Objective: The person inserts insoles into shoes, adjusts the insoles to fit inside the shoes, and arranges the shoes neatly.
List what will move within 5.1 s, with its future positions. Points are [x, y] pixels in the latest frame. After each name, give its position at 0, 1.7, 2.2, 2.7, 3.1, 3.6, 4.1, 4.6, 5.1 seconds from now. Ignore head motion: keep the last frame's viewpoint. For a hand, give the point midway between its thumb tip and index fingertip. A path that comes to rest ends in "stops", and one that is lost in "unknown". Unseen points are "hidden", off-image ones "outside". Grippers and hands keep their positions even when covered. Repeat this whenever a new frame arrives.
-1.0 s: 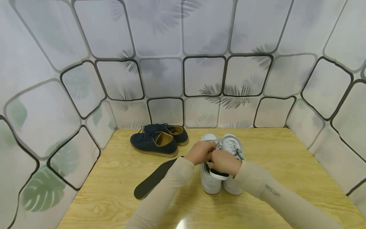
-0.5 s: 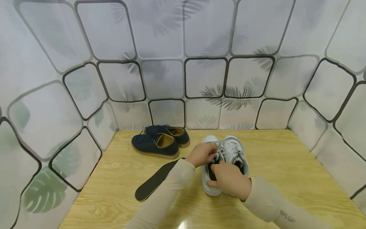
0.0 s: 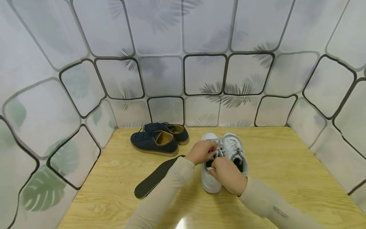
navy blue shoe: [170, 132] [170, 132] [170, 132] [170, 132] [170, 132] [170, 132] [170, 132] [169, 130] [179, 135]
black insole: hidden [154, 190] [154, 190] [161, 186] [168, 182] [154, 181] [141, 185] stops
black insole: [156, 176] [156, 176] [156, 176] [156, 176] [161, 174] [148, 175] [139, 174] stops
black insole: [210, 165] hidden hidden [202, 162] [219, 160] stops
white sneaker: [210, 162] [211, 162] [211, 162] [210, 160] [210, 160] [211, 160] [213, 160] [218, 159] [219, 159]
white sneaker: [234, 156] [234, 156] [234, 156] [234, 156] [235, 157] [235, 157] [236, 157] [241, 157] [242, 157]
left hand: [215, 151] [215, 152] [215, 152] [208, 152] [183, 168] [168, 169] [178, 148] [185, 131] [195, 141]

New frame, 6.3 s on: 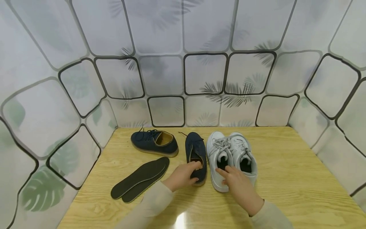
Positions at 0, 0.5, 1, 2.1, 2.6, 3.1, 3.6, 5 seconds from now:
black insole: [144, 186] [144, 186] [144, 186] [144, 186] [158, 175] [155, 175] [155, 158] [204, 158]
left hand: [200, 174] [200, 177] [192, 168] [144, 163] [168, 165] [172, 161] [171, 137] [194, 152]
right hand: [219, 176] [218, 177] [218, 176] [218, 176] [218, 177] [218, 176] [218, 176] [221, 154]

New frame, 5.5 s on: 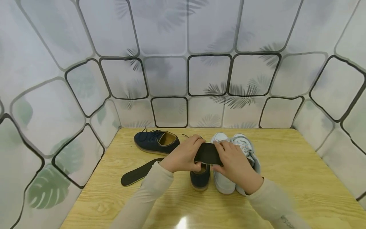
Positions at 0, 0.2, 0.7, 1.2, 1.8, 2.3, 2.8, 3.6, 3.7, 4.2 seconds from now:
navy blue shoe: [200, 176] [200, 176] [200, 162] [200, 161] [198, 158] [199, 157] [199, 158] [200, 157] stops
black insole: [209, 154] [208, 153] [221, 165] [221, 187] [205, 182] [209, 193] [206, 188] [199, 177] [196, 174] [198, 181]
left hand: [203, 152] [205, 151] [195, 155] stops
right hand: [213, 154] [210, 153] [218, 154] [213, 173] [199, 168] [199, 178] [199, 174] [197, 179] [197, 180] [195, 170]

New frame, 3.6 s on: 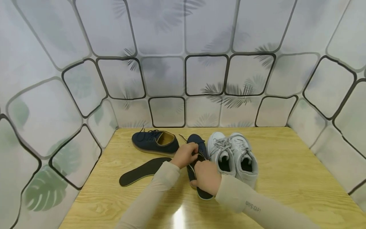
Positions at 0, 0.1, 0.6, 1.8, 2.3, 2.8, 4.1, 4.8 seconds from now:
navy blue shoe: [156, 142] [156, 142] [156, 142] [156, 142] [156, 142] [156, 142] [172, 147] [175, 156]
black insole: [197, 175] [194, 173] [197, 179] [194, 170] [197, 161] [196, 164] stops
left hand: [196, 154] [196, 154] [196, 155] [196, 155] [196, 154] [190, 157] [179, 161] [179, 179]
right hand: [196, 177] [196, 178] [194, 168] [195, 170] [190, 174] [197, 175] stops

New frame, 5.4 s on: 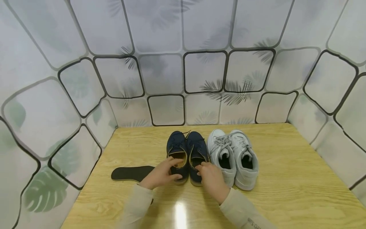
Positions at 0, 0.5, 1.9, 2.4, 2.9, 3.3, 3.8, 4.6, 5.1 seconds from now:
navy blue shoe: [177, 155] [178, 171] [178, 171] [178, 171] [178, 171] [178, 171] [177, 156] stops
black insole: [136, 173] [140, 174] [184, 146] [199, 158] [194, 151] [188, 145] [196, 179] [180, 173] [174, 165]
left hand: [180, 166] [144, 169] [175, 139] [181, 148] [188, 148] [188, 142] [175, 151] stops
right hand: [198, 171] [198, 170] [195, 154] [211, 153] [200, 150] [193, 148] [193, 167] [174, 160] [178, 174]

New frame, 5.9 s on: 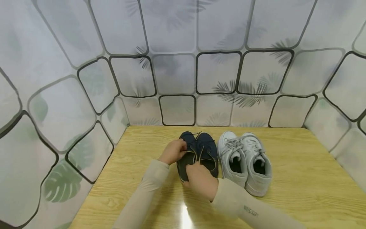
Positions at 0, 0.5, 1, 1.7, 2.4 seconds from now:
right hand: [185, 180] [183, 166] [186, 174] [188, 177] [186, 175]

